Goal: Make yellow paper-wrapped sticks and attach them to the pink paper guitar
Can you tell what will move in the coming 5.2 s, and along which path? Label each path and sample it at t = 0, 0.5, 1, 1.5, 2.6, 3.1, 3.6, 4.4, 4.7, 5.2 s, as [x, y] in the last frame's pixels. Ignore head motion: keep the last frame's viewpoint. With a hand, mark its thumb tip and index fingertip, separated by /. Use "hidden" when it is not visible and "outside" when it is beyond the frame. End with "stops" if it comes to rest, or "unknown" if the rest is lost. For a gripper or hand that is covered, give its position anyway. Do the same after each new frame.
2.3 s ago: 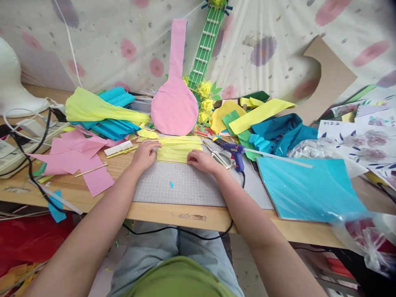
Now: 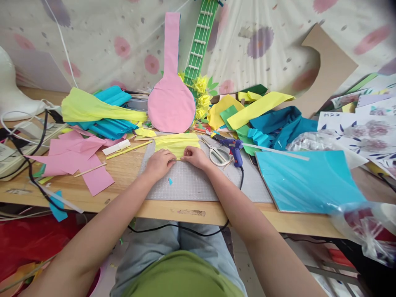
left hand: [175, 161]/[176, 160] [174, 159]/[175, 160] [174, 160]/[175, 160] [172, 159]/[173, 155] [170, 158]/[167, 156] [154, 149]/[155, 147] [171, 157]/[173, 159] [174, 157]/[176, 157] [184, 166]/[185, 158] [185, 165]/[185, 155]
right hand: [181, 159]/[185, 157] [184, 157]/[184, 157] [183, 159]/[183, 160] [182, 160]/[183, 160] [184, 159]/[185, 159] [185, 159]/[184, 159] [187, 155]/[186, 156] [187, 159]/[188, 159] [187, 158]/[188, 159] [201, 144]/[198, 144]

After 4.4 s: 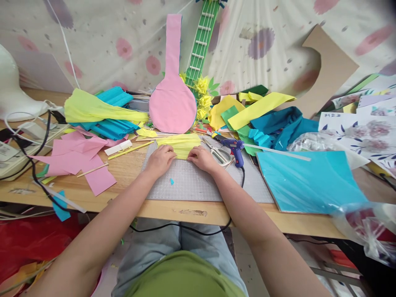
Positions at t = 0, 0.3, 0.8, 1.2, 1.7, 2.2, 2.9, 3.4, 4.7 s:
yellow crepe paper piece with wooden stick: [179, 146] [178, 145] [179, 145] [178, 143] [178, 140] [173, 141] [171, 146] [180, 158] [175, 154]
blue hot glue gun: [234, 146] [234, 146] [234, 146] [234, 146] [234, 146] [234, 146] [234, 146] [232, 146] [188, 153]
left hand: [176, 157]/[177, 157] [185, 166]/[186, 158] [186, 165]/[186, 155] [186, 163]/[186, 154] [173, 146]/[173, 146] [167, 144]/[167, 145] [158, 145]/[159, 143] [169, 148]/[170, 148] [169, 148]/[172, 148]
right hand: [188, 159]/[189, 159] [188, 158]/[189, 159] [202, 144]/[200, 144] [189, 156]/[190, 157] [189, 150]/[189, 151] [178, 155]/[179, 156] [205, 148]/[207, 150] [227, 154]/[234, 155] [188, 162]/[194, 161]

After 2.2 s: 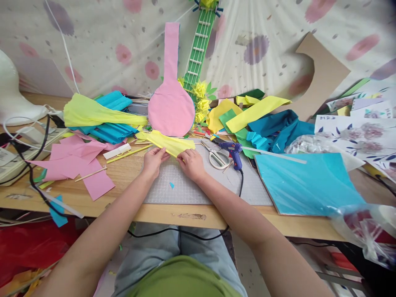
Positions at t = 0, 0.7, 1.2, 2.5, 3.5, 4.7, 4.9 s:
yellow crepe paper piece with wooden stick: [172, 144] [169, 149] [179, 161] [174, 157] [181, 165] stops
blue hot glue gun: [232, 150] [232, 150] [231, 149] [187, 157] [184, 143] [186, 146] [184, 147]
left hand: [166, 148]/[166, 149] [157, 148]/[158, 147] [168, 152]/[169, 152] stops
right hand: [177, 159]/[178, 159] [204, 151]/[205, 153] [226, 157]/[232, 158] [186, 165]/[193, 164] [182, 150]/[183, 146] [184, 153]/[186, 151] [182, 154]/[185, 152]

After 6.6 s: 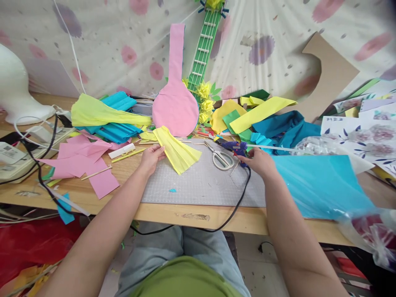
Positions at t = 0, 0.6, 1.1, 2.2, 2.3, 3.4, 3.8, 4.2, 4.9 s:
yellow crepe paper piece with wooden stick: [178, 152] [173, 143] [169, 145] [170, 146] [170, 145] [171, 149] [173, 150] [172, 135] [181, 137]
left hand: [167, 147]/[167, 146] [166, 145]/[164, 146] [166, 143]/[167, 145] [161, 144]/[164, 144] [162, 144]/[164, 143] [163, 144]/[168, 143] [164, 144]/[169, 144] [157, 137]/[159, 134] [184, 146]/[185, 146]
right hand: [237, 156]/[247, 156] [172, 160]/[175, 157] [173, 159]/[174, 159] [173, 160]/[173, 160] [173, 160]/[173, 160] [170, 144]/[177, 145] [171, 144]/[178, 144] [191, 138]/[200, 132] [192, 145]/[193, 147]

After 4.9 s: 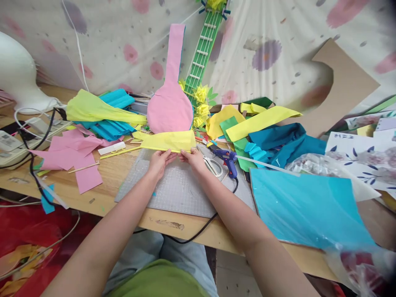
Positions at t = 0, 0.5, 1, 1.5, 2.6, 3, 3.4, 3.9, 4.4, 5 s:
yellow crepe paper piece with wooden stick: [169, 141] [154, 138] [155, 141] [165, 143] [165, 143] [162, 144] stops
white-handled scissors: [212, 164] [206, 162] [200, 160] [183, 161] [184, 161] [197, 168] [204, 170] [204, 171] [203, 170] [195, 166]
left hand: [172, 150]/[173, 150] [154, 144]/[154, 143] [158, 146]/[160, 144] [165, 149]/[168, 144] [169, 150]/[170, 146] [166, 148]/[167, 146] [170, 153]/[168, 149] [169, 153]/[166, 150] [169, 152]/[165, 148] [164, 150]/[160, 148]
right hand: [180, 150]/[181, 152] [205, 166]/[213, 161] [193, 164]/[199, 160] [177, 171]/[187, 170] [177, 167]/[186, 170] [192, 177]/[201, 174] [207, 176]/[209, 171] [208, 177]/[209, 169] [208, 177]/[210, 171] [192, 177]/[196, 169]

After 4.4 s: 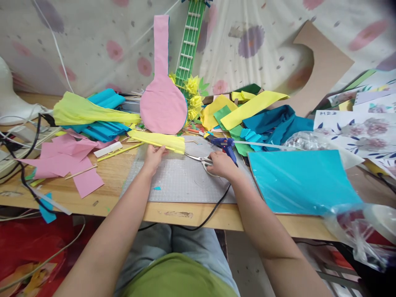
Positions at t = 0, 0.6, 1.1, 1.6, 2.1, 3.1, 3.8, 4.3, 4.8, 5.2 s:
yellow crepe paper piece with wooden stick: [160, 141] [160, 140] [158, 138] [161, 140] [163, 140] [163, 140] [167, 141] stops
white-handled scissors: [203, 161] [195, 157] [194, 159] [191, 156] [190, 154] [191, 155] [189, 155] [189, 155] [191, 155] [203, 154]
left hand: [168, 145]/[163, 142] [163, 145]/[159, 143] [160, 143]/[156, 142] [165, 144]/[162, 143] [167, 145]/[164, 144] [168, 146]/[165, 146] [172, 147]/[164, 145] stops
right hand: [209, 166]/[210, 160] [195, 166]/[197, 159] [191, 165]/[195, 167] [187, 161]/[193, 164] [186, 160]/[191, 162] [189, 162]/[196, 162] [185, 161]/[194, 161] [185, 162]/[194, 160] [187, 162]/[196, 160] [201, 162]/[204, 164]

